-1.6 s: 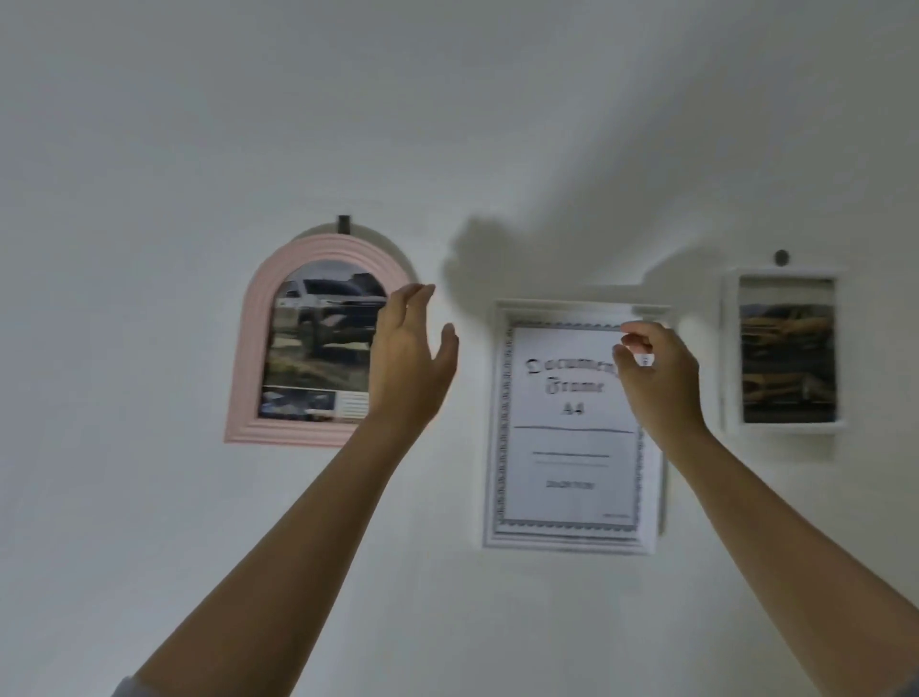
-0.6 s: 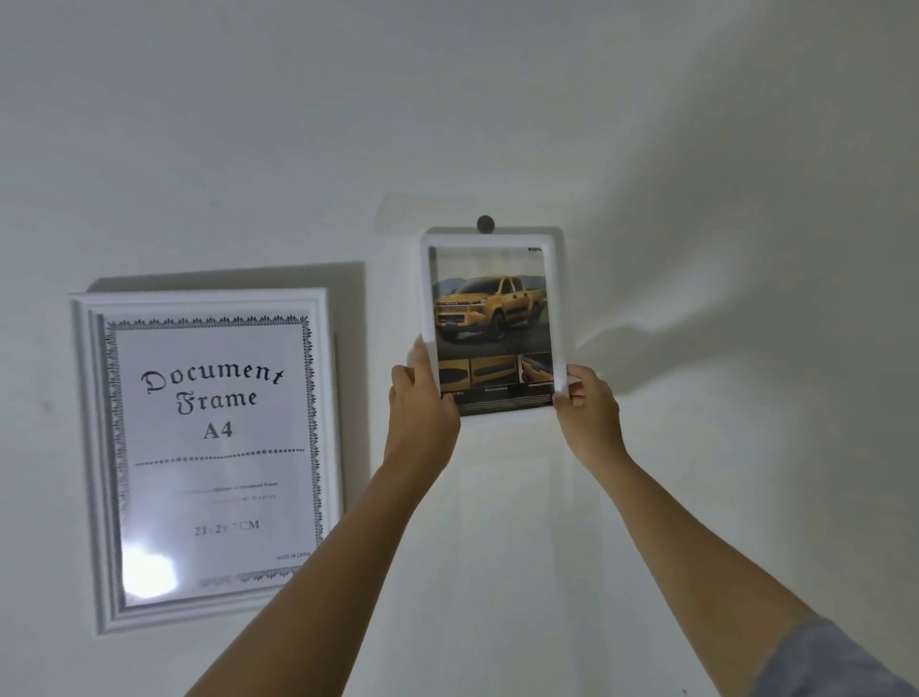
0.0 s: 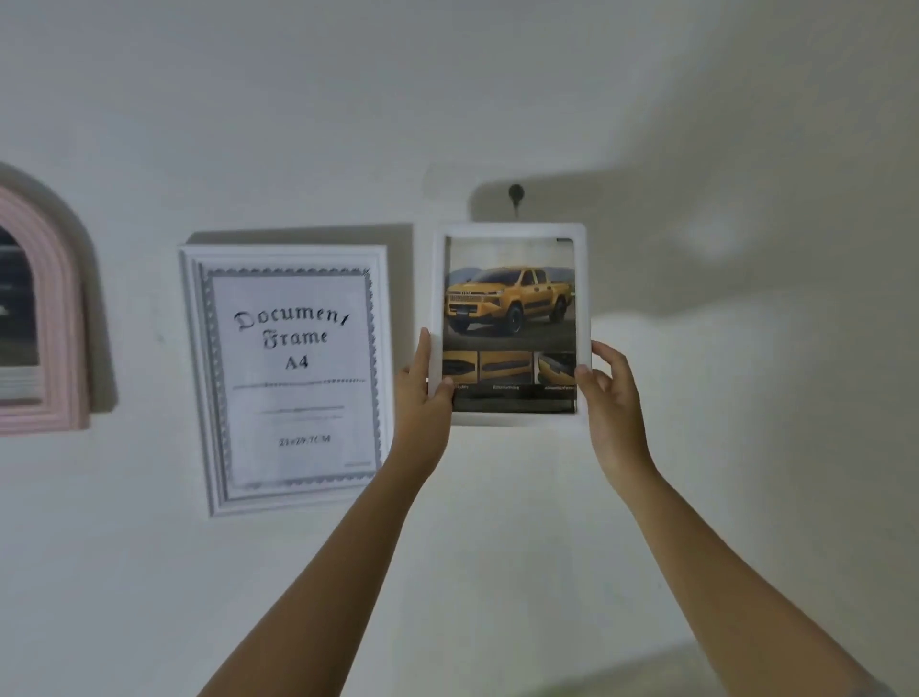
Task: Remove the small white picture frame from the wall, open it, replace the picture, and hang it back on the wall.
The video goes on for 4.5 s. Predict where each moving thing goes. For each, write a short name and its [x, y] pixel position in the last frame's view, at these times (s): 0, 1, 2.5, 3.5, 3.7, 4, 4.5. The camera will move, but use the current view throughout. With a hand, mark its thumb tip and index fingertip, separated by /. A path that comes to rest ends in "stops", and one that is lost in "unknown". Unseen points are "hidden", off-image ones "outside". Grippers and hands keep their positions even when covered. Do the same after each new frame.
small white picture frame: [510, 325] outside outside outside outside outside outside
left hand: [446, 376]/[426, 328] outside outside outside outside outside outside
right hand: [577, 367]/[580, 344] outside outside outside outside outside outside

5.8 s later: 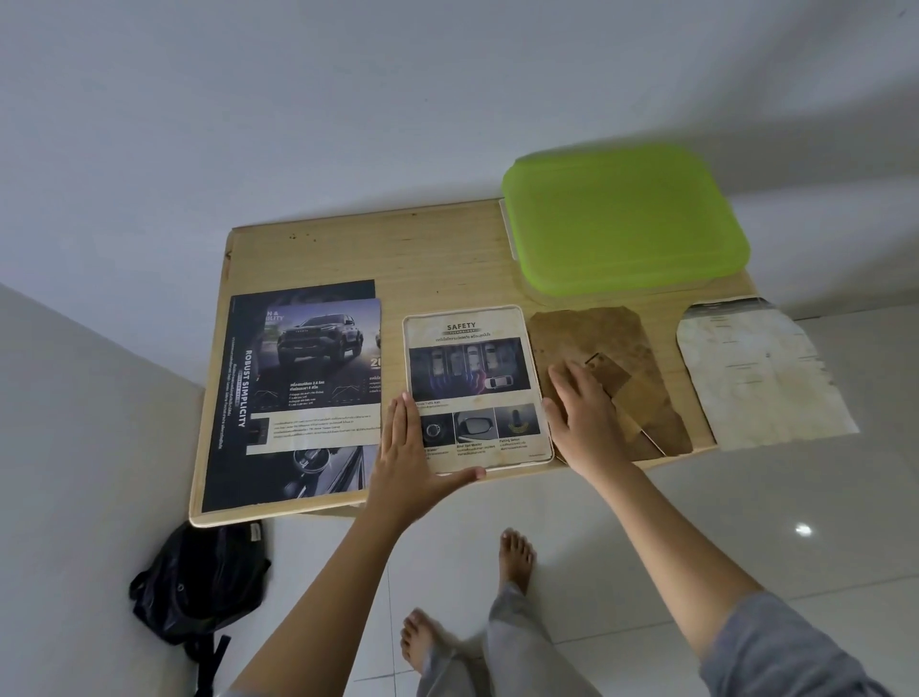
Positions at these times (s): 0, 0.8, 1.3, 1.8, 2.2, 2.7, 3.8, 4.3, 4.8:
yellow truck picture with SAFETY page on reverse: [475, 389] [475, 389] [471, 393] [469, 391] [467, 389] [465, 387] [623, 395] [743, 372] [737, 375]
left hand: [485, 472]/[404, 390] [469, 469]/[404, 402] [455, 471]/[405, 401] [453, 471]/[404, 403] [454, 470]/[403, 403] [455, 471]/[403, 404] [485, 472]/[404, 407] [512, 457]/[408, 413] [515, 458]/[411, 417]
right hand: [550, 400]/[556, 370] [488, 436]/[519, 393] [464, 431]/[517, 385] [462, 436]/[508, 389] [453, 428]/[515, 374] [467, 413]/[520, 373] [687, 406]/[690, 382] [821, 383]/[826, 356] [725, 371]/[777, 352]

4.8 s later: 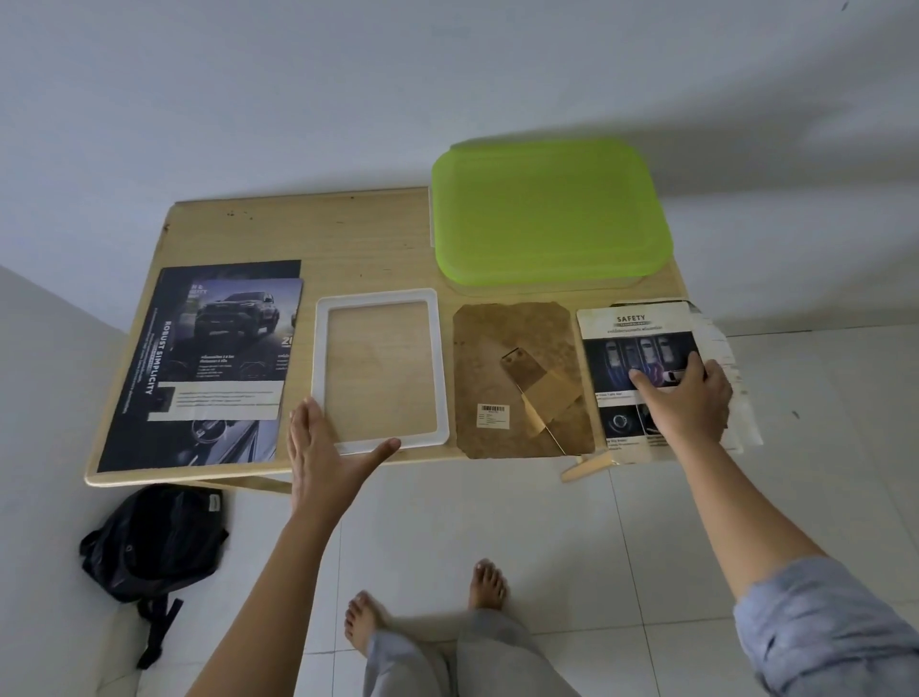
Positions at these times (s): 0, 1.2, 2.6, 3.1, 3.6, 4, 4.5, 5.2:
dark truck picture with car interior on reverse: [230, 348] [230, 348] [191, 311] [249, 261] [280, 259] [343, 323] [368, 359] [375, 358]
left hand: [398, 443]/[306, 396] [194, 396]/[175, 374] [164, 358]/[199, 316] [171, 308]/[210, 294] [203, 276]/[211, 250] [266, 337]/[271, 321] [312, 388]/[304, 365] [315, 378]/[310, 364]
right hand: [634, 373]/[692, 358] [314, 342]/[319, 319] [272, 253]/[280, 233] [295, 210]/[341, 193] [317, 269]/[348, 263] [388, 333]/[409, 312] [409, 362]/[433, 331] [354, 397]/[378, 359]

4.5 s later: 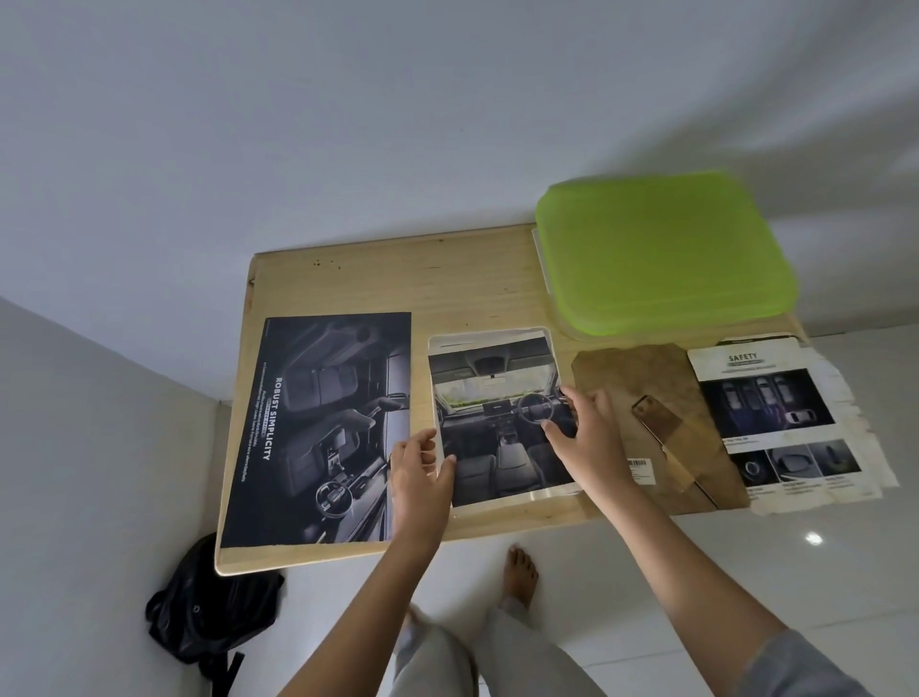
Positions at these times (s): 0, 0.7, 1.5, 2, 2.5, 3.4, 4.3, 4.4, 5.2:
brown backing board: [656, 427] [656, 427] [656, 427] [655, 430] [654, 436] [518, 412] [496, 408] stops
left hand: [448, 453]/[433, 428] [446, 442]/[435, 424] [443, 439]/[434, 422] [495, 501]/[435, 420] [492, 494]/[432, 420] [466, 499]/[432, 417] [465, 496]/[431, 419] [469, 496]/[431, 419] [478, 470]/[440, 411]
right hand: [546, 419]/[562, 384] [489, 458]/[504, 415] [484, 412]/[502, 366] [624, 405]/[647, 382] [641, 421]/[656, 402] [500, 391]/[514, 385] [488, 392]/[504, 378] [490, 398]/[502, 375] [561, 456]/[567, 409]

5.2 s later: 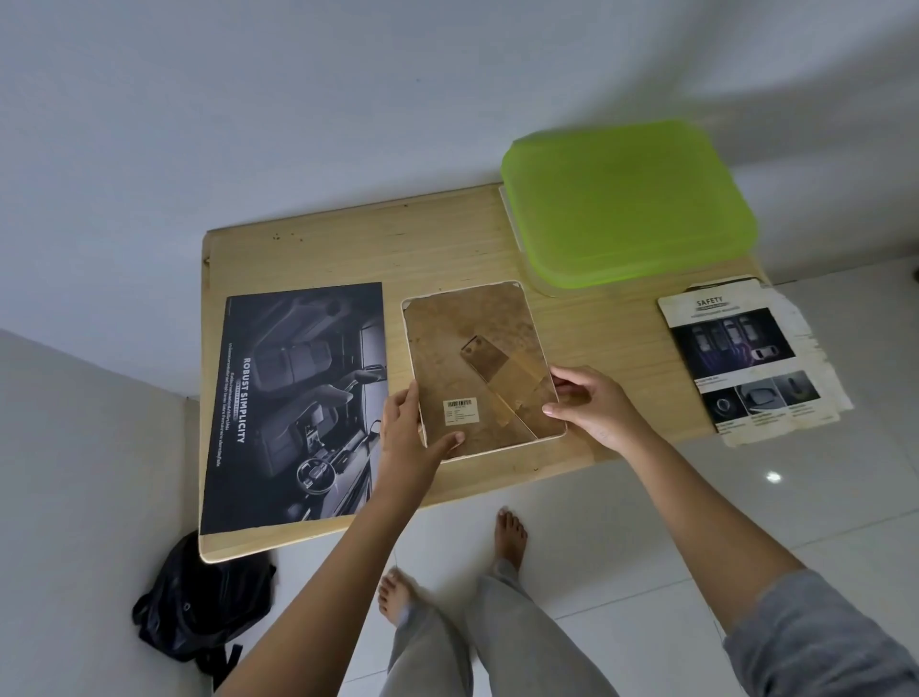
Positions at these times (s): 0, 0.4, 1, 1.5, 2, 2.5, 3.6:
left hand: [463, 432]/[420, 378] [461, 431]/[418, 376] [464, 434]/[419, 379] [444, 384]/[408, 351] [457, 351]/[411, 314] [456, 352]/[410, 314] [456, 396]/[419, 361]
right hand: [544, 410]/[546, 365] [545, 411]/[553, 379] [531, 423]/[548, 380] [522, 381]/[530, 340] [482, 329]/[500, 305] [478, 352]/[492, 314] [513, 376]/[534, 339]

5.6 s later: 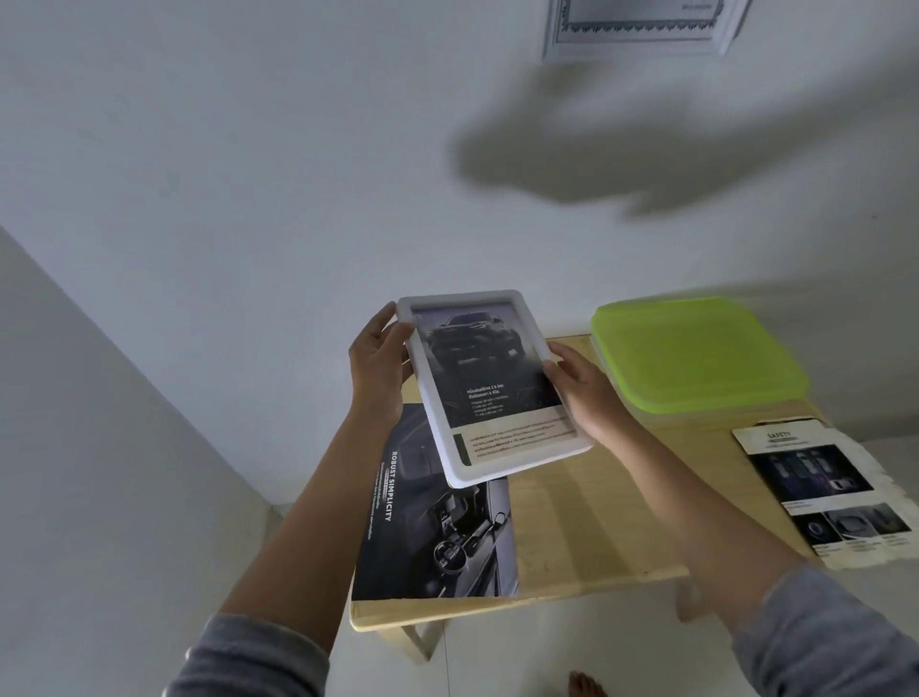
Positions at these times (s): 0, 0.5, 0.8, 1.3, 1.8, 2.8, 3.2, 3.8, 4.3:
small white picture frame: [491, 385] [706, 231] outside outside outside outside outside outside outside
dark truck picture with car interior on reverse: [491, 382] [706, 231] outside outside outside outside outside outside outside
left hand: [409, 327]/[403, 305] [634, 184]/[613, 157] [835, 28]/outside outside outside outside outside outside outside
right hand: [545, 361]/[535, 345] [760, 232]/[773, 197] outside outside outside outside outside outside outside

